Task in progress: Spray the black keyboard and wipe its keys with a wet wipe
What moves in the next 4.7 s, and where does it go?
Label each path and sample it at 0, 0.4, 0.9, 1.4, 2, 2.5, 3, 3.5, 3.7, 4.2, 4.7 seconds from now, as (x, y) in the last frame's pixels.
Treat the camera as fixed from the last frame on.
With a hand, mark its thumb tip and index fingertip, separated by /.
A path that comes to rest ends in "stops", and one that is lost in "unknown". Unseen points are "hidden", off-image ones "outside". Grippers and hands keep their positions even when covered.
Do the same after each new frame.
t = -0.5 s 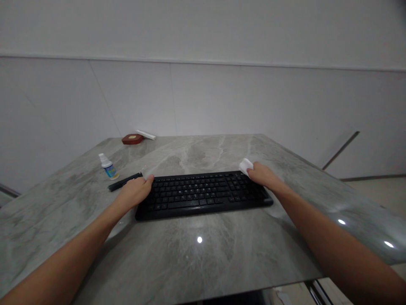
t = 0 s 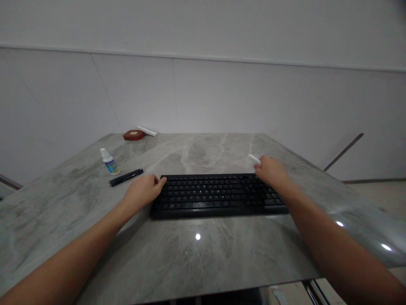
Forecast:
white wet wipe: (255, 159) (188, 192) (165, 176) (159, 181) (158, 181) (174, 173) (167, 170) (168, 171) (168, 171) (170, 171) (169, 166)
left hand: (167, 178)/(161, 185) (182, 191)/(184, 192) (160, 182)/(168, 178) (150, 188)/(162, 189) (150, 185)/(161, 187) (169, 176)/(173, 171) (164, 164)/(166, 168) (167, 174)/(168, 171) (166, 173)/(168, 172) (165, 176)/(167, 173) (167, 171)/(169, 169)
right hand: (255, 167)/(255, 167) (195, 204)/(193, 197) (211, 191)/(205, 188) (212, 192)/(206, 188) (212, 192)/(205, 190) (177, 181)/(174, 168) (170, 169)/(165, 167) (168, 175)/(167, 174) (169, 173)/(167, 174) (171, 171)/(168, 169) (166, 167)/(170, 161)

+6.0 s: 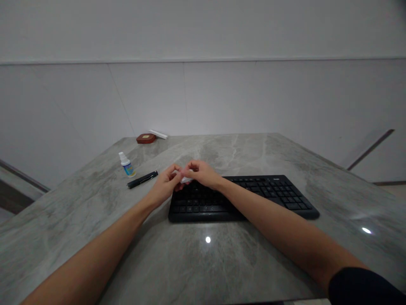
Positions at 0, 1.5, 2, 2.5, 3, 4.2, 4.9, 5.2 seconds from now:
left hand: (186, 173)/(182, 174) (174, 179)/(176, 172) (171, 181)/(177, 175) (171, 181)/(176, 174) (177, 181)/(182, 179) (178, 183)/(182, 180) stops
right hand: (181, 172)/(185, 172) (187, 176)/(178, 172) stops

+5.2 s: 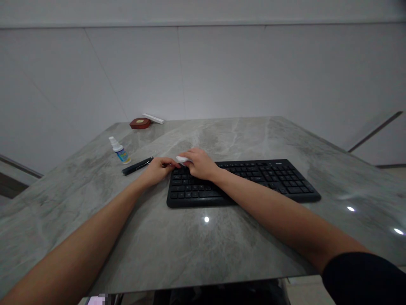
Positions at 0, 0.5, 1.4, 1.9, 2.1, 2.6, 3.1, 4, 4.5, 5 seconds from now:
white wet wipe: (182, 160) (182, 160) (182, 163) (184, 160) (183, 159) (183, 161) (187, 155) (188, 157) (190, 156) (188, 160)
left hand: (176, 167)/(181, 169) (173, 168)/(180, 169) (173, 168)/(180, 170) (173, 168)/(180, 170) (173, 167)/(181, 168) (172, 167)/(181, 170) (169, 167)/(181, 170) (167, 170)/(184, 170) stops
right hand: (186, 163)/(178, 160) (184, 163)/(178, 159) (183, 166)/(176, 162) (186, 163)/(180, 159) (186, 163)/(180, 159) (185, 164)/(177, 161) (189, 159)/(183, 154) (189, 162)/(184, 159) (192, 161)/(187, 158) (190, 163)/(184, 160)

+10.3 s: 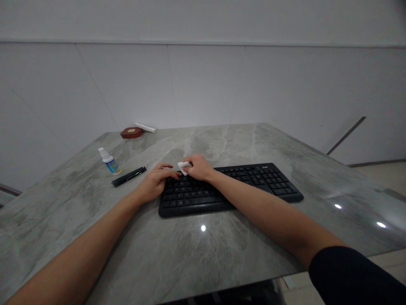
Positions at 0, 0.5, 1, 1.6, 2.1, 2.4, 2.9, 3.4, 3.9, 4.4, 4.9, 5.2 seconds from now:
white wet wipe: (183, 167) (183, 166) (184, 165) (186, 163) (184, 167) (184, 167) (182, 167) (185, 164) (182, 166) (189, 161) (190, 167) (188, 164)
right hand: (184, 168)/(181, 167) (185, 168)/(181, 167) (184, 167)/(181, 166) (187, 166)/(183, 167) (185, 168)/(181, 168) (185, 168)/(180, 167) (184, 168)/(179, 167) (186, 166)/(181, 166) (184, 168)/(181, 169) (190, 166)/(188, 164) stops

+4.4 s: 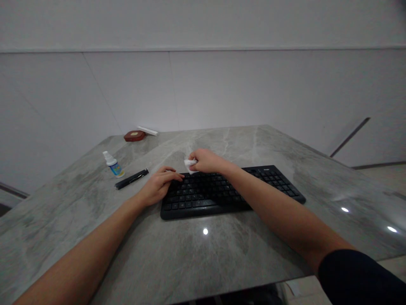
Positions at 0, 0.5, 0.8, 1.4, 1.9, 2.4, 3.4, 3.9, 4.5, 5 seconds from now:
white wet wipe: (190, 164) (191, 170) (189, 167) (188, 170) (190, 170) (192, 163) (194, 171) (196, 169) (196, 170) (193, 172)
right hand: (192, 169)/(189, 166) (193, 172)/(190, 171) (194, 170)/(190, 170) (193, 171)/(189, 171) (194, 172)/(190, 171) (197, 167)/(193, 166) (198, 173)/(194, 170) stops

